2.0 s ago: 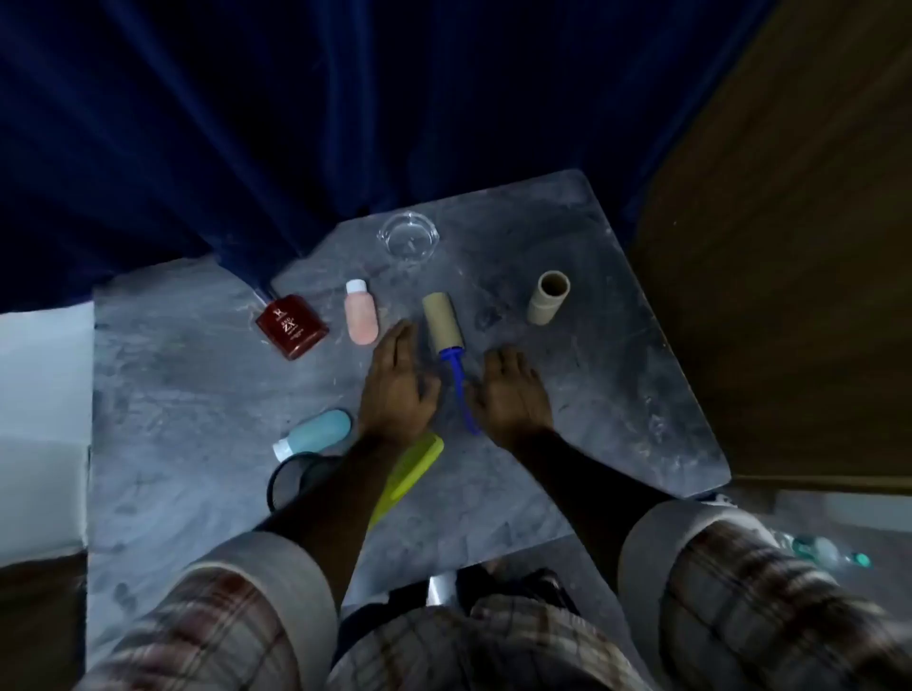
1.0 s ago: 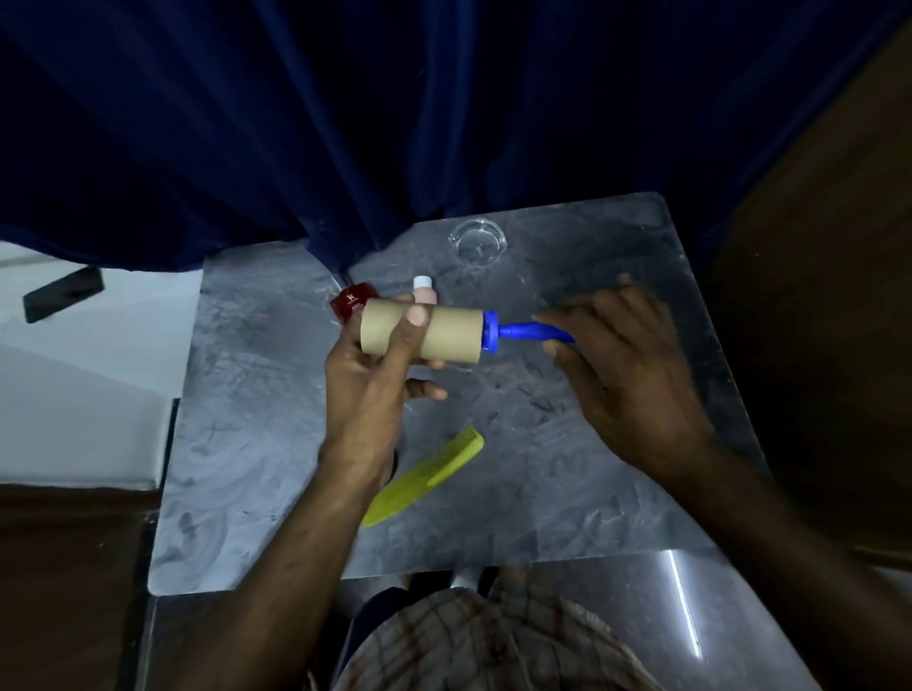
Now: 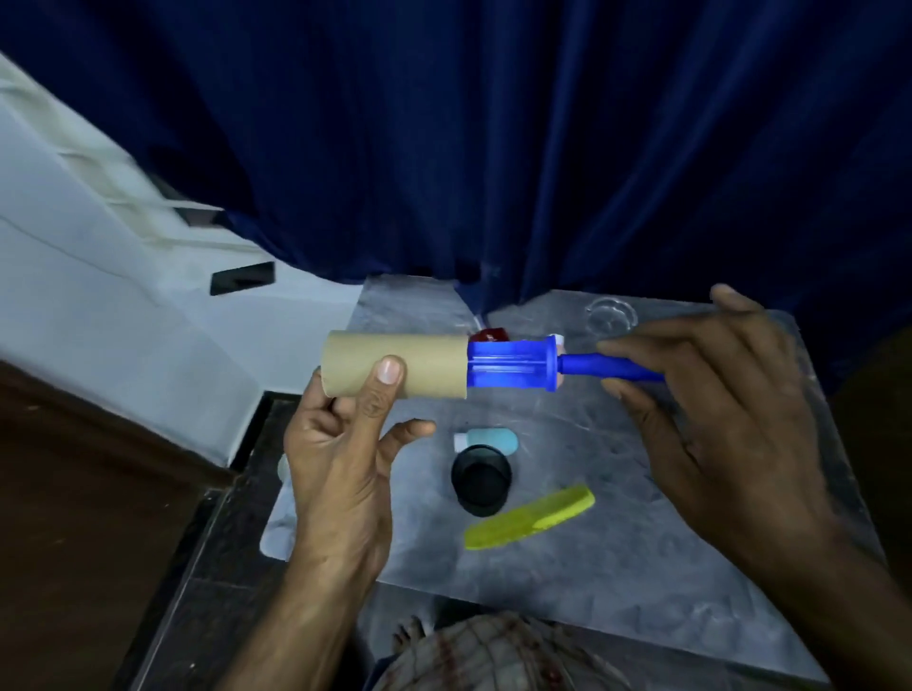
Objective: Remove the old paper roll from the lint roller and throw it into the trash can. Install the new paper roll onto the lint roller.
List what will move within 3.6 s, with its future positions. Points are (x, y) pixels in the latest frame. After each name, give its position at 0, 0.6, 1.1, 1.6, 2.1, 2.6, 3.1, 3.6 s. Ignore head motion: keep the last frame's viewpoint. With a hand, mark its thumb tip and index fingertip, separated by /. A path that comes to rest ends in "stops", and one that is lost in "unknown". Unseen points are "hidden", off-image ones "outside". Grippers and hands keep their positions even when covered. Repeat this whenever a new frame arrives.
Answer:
plain brown paper roll: (395, 365) (47, 499) outside outside outside outside hidden hidden
blue lint roller: (553, 363) (262, 426) (46, 564) outside outside (41, 651) (375, 451) (724, 404)
left hand: (399, 363)/(386, 360) (29, 511)/(53, 500) outside outside outside outside (262, 439)/(285, 426) (613, 377)/(633, 381)
right hand: (624, 364)/(624, 338) (317, 417)/(314, 399) (115, 536)/(105, 514) (47, 614)/(40, 597) (81, 658)/(71, 641) (108, 606)/(103, 592) (430, 443)/(420, 430) (773, 426)/(760, 406)

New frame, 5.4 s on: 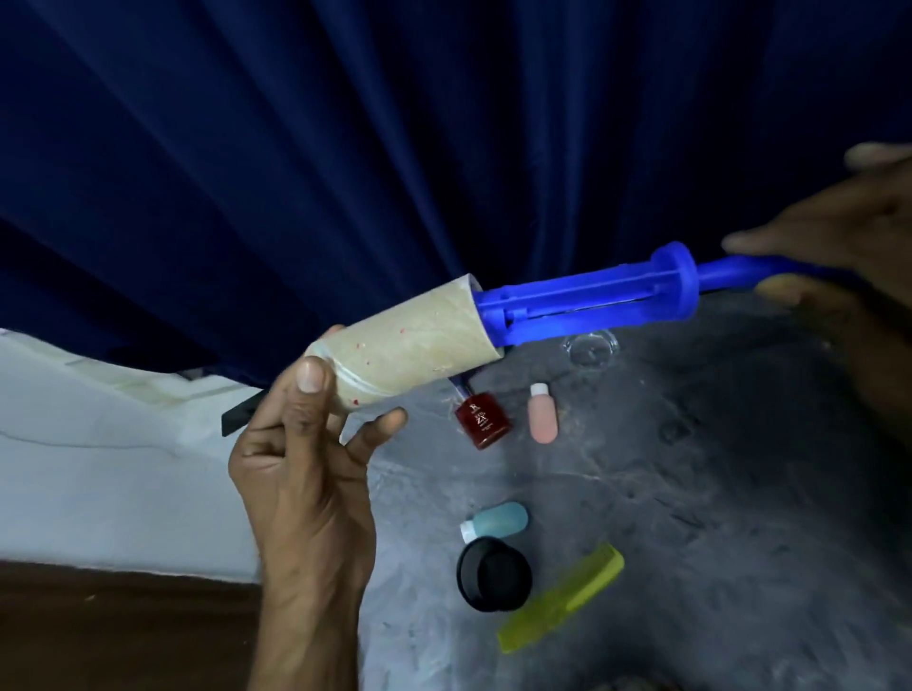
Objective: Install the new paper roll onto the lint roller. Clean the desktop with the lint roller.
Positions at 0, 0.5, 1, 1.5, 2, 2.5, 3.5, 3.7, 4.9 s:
blue lint roller: hidden hidden hidden (704, 365) (651, 472) (629, 481) (799, 470) (848, 474) (700, 478)
cream paper roll with white stripe: hidden hidden hidden (611, 336) (630, 438) (616, 445) (787, 428) (835, 432) (681, 441)

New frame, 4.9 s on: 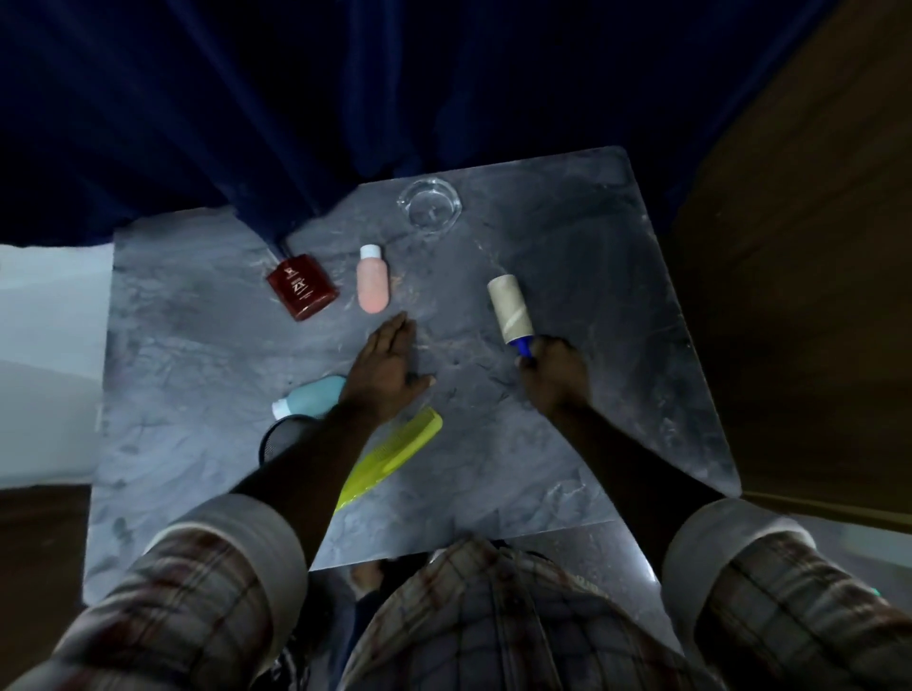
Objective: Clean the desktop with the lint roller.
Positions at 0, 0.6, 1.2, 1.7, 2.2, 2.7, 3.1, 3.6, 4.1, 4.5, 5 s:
blue lint roller: (520, 343) (457, 364) (560, 333) (647, 330) (651, 330) (550, 329) (480, 348) (444, 365) (517, 340) (600, 335) (667, 345)
cream paper roll with white stripe: (510, 309) (441, 331) (552, 298) (647, 293) (652, 294) (543, 293) (464, 313) (425, 330) (510, 303) (600, 298) (671, 308)
right hand: (526, 356)/(533, 357) (463, 376)/(471, 370) (556, 348)/(567, 347) (637, 345)/(656, 344) (640, 346)/(657, 351) (547, 346)/(559, 345) (482, 360)/(492, 360) (449, 376)/(456, 370) (516, 353)/(526, 355) (589, 352)/(604, 356) (656, 359)/(673, 362)

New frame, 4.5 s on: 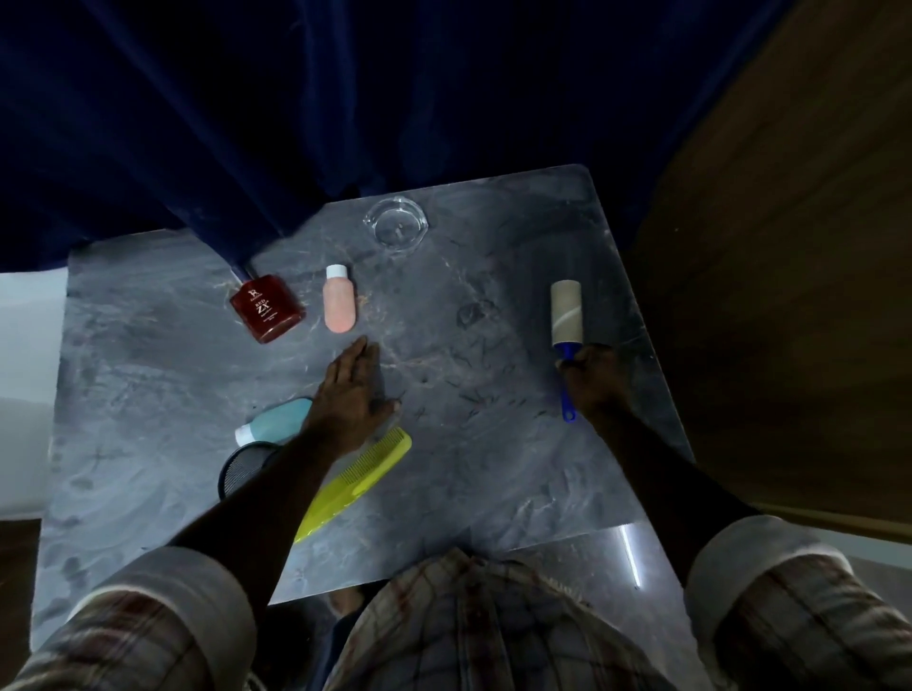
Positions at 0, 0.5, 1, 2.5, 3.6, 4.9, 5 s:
blue lint roller: (567, 349) (631, 357) (541, 346) (539, 349) (467, 354) (566, 324) (587, 324)
cream paper roll with white stripe: (566, 312) (634, 321) (538, 309) (536, 313) (457, 319) (563, 288) (585, 289)
right hand: (557, 366)/(571, 369) (622, 372)/(638, 374) (531, 361)/(545, 361) (526, 364)/(549, 362) (465, 369)/(478, 367) (557, 341)/(570, 340) (579, 344)/(592, 340)

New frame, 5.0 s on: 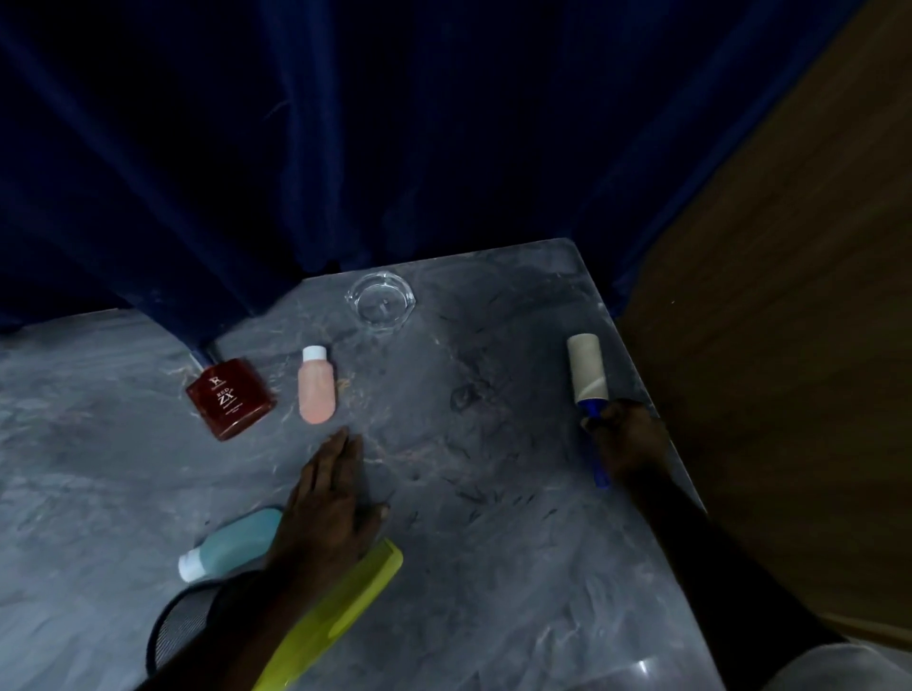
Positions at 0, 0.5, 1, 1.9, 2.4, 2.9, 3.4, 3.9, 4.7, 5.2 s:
blue lint roller: (593, 406) (591, 404) (450, 423) (429, 433) (545, 404) (613, 403) (517, 409) (404, 453) (519, 412) (532, 409)
cream paper roll with white stripe: (587, 368) (587, 367) (437, 387) (415, 394) (536, 366) (607, 366) (503, 372) (385, 415) (507, 374) (522, 371)
right hand: (587, 429)/(599, 423) (583, 425)/(596, 423) (447, 439)/(460, 445) (427, 444)/(436, 447) (536, 420)/(548, 426) (605, 422)/(618, 418) (510, 424)/(522, 440) (408, 464)/(416, 466) (512, 425)/(524, 434) unknown

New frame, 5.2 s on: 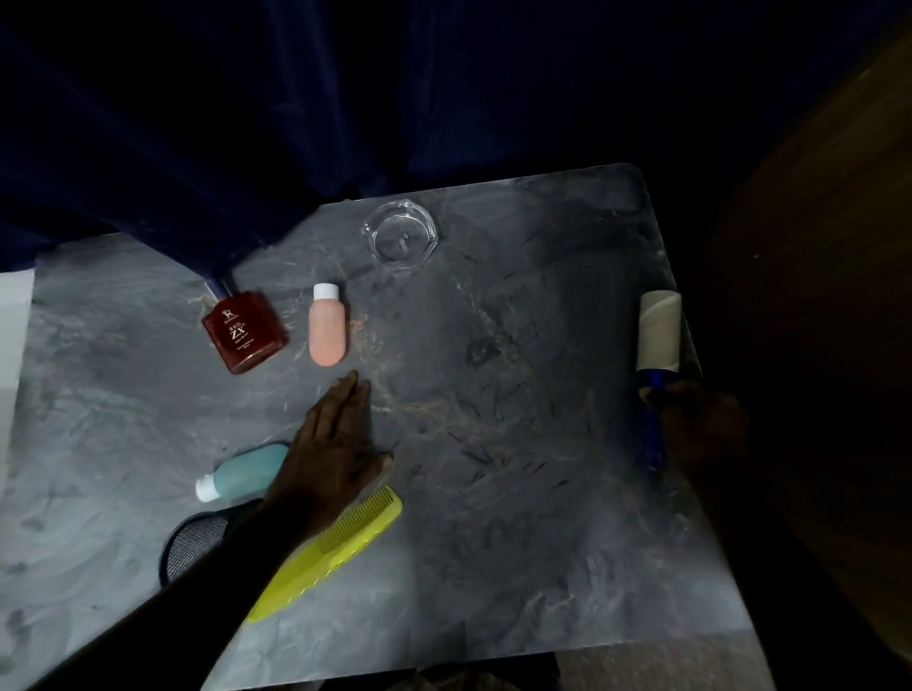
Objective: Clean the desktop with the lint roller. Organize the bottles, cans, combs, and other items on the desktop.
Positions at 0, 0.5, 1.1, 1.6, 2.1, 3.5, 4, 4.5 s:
blue lint roller: (556, 371) (572, 369) (422, 395) stops
cream paper roll with white stripe: (551, 326) (569, 324) (410, 352) (416, 350) stops

